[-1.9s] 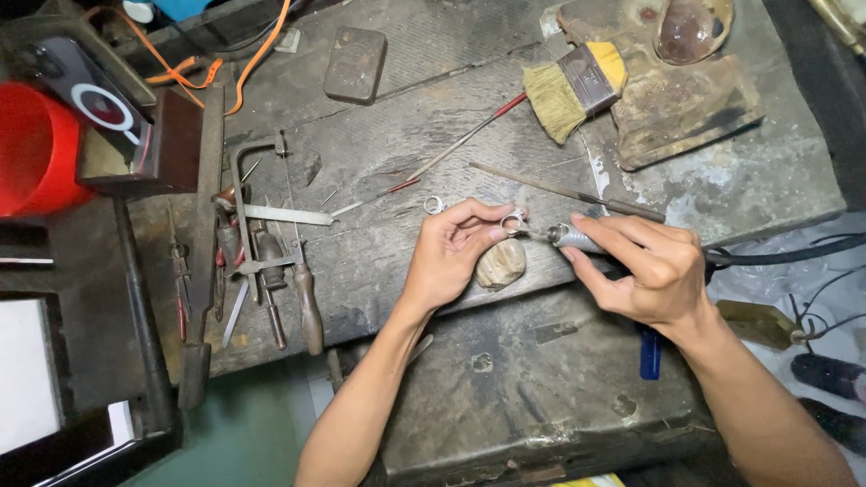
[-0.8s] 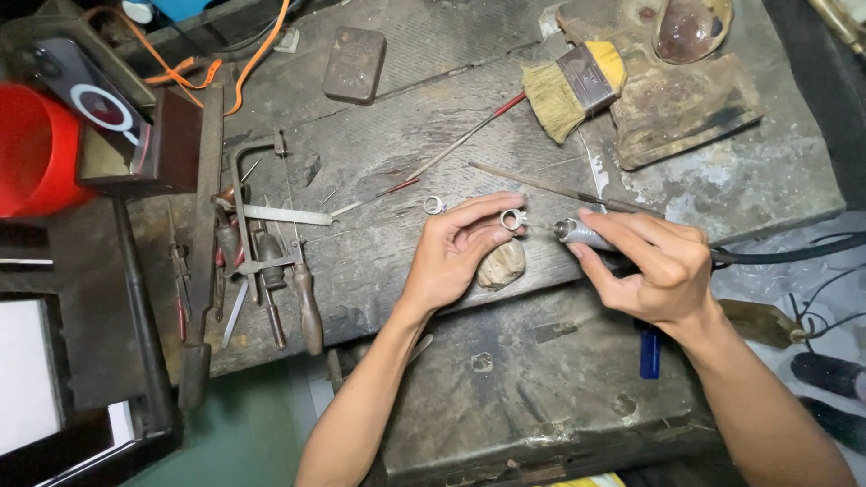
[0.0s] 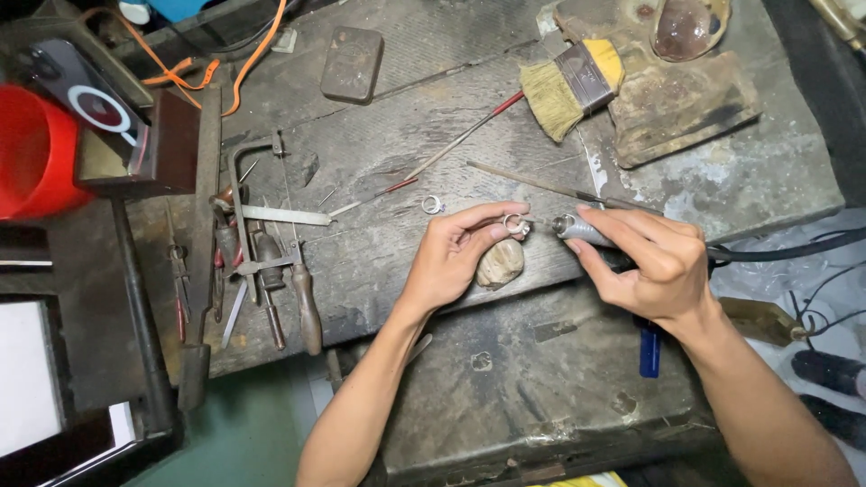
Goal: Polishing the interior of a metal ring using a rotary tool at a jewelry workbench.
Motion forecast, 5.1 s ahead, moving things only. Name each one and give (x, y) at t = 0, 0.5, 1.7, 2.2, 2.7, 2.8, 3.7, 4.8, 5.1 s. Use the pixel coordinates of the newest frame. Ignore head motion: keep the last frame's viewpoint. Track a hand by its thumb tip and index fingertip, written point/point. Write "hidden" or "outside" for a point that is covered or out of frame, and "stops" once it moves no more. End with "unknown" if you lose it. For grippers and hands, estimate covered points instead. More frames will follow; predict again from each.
left hand: (507, 228)/(522, 210) (508, 228)/(526, 213) (508, 234)/(500, 226) (507, 235)/(500, 223) (509, 228)/(509, 192) (507, 227)/(510, 195) (517, 242)/(504, 213) (516, 238)/(521, 213) (515, 237)/(525, 215)
right hand: (573, 235)/(581, 216) (574, 235)/(582, 215) (567, 241)/(573, 222) (566, 244)/(567, 229) (575, 237)/(579, 219) (573, 237)/(577, 219) (562, 238)/(568, 222) (573, 238)/(582, 220) (574, 238)/(583, 220)

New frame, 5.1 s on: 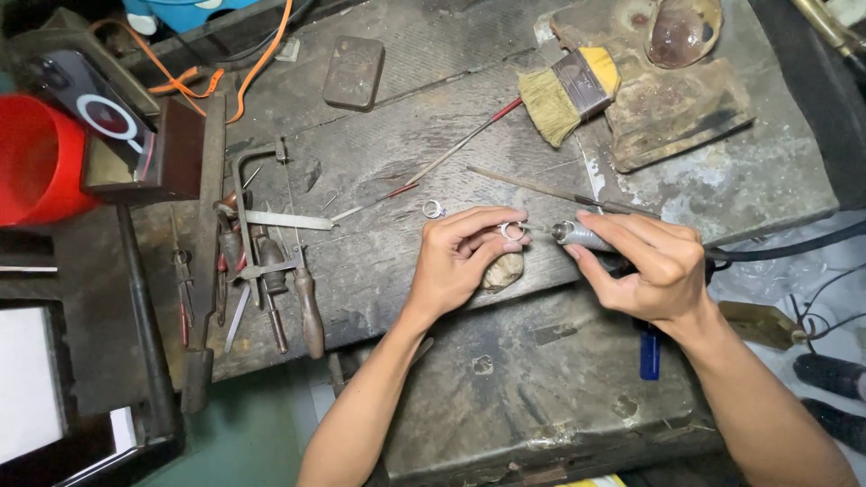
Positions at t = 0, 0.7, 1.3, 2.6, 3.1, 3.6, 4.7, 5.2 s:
silver metal ring: (513, 230) (508, 231) (501, 221) (499, 216) (508, 225) stops
left hand: (514, 240)/(523, 218) (514, 243)/(513, 219) (508, 230)/(504, 210) (495, 218)/(500, 202) (502, 227)/(509, 213) stops
right hand: (572, 240)/(581, 223) (574, 240)/(582, 222) (572, 235)/(580, 216) (571, 235)/(570, 219) (562, 244)/(560, 231) stops

